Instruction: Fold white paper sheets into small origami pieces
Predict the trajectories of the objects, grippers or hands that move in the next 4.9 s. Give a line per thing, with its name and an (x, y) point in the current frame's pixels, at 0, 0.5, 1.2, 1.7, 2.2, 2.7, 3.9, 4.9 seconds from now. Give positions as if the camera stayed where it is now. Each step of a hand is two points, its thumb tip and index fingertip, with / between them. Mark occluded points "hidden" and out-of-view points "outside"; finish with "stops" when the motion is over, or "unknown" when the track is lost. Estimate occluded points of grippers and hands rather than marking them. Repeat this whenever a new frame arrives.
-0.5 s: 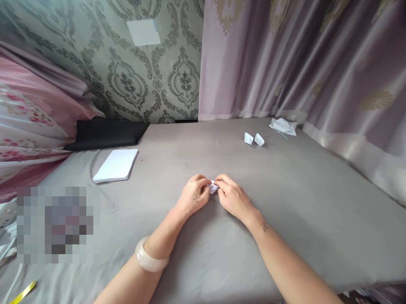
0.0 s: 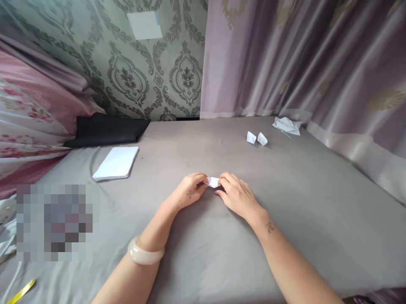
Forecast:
white folded paper boat: (214, 182) (217, 170) (222, 170) (222, 170) (219, 181) (220, 180) (222, 183) (226, 176)
left hand: (206, 185)/(210, 186) (213, 174)/(212, 167) (219, 178)/(219, 171) (221, 179)/(218, 171) (217, 185)/(219, 174) (217, 182)/(218, 177) (221, 180)/(219, 188) (223, 180)/(218, 194)
right hand: (218, 190)/(218, 187) (219, 177)/(218, 177) (219, 175)/(217, 174) (219, 176)/(217, 174) (223, 182)/(220, 179) (225, 179)/(221, 177) (220, 177)/(218, 178) (222, 175)/(223, 185)

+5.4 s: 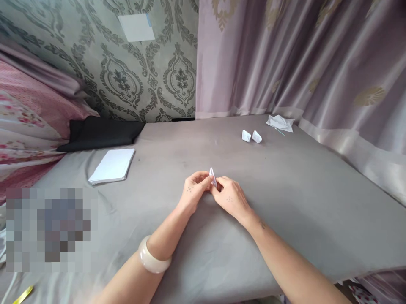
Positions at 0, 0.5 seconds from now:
right hand: (211, 184)/(213, 191) (214, 179)/(210, 183)

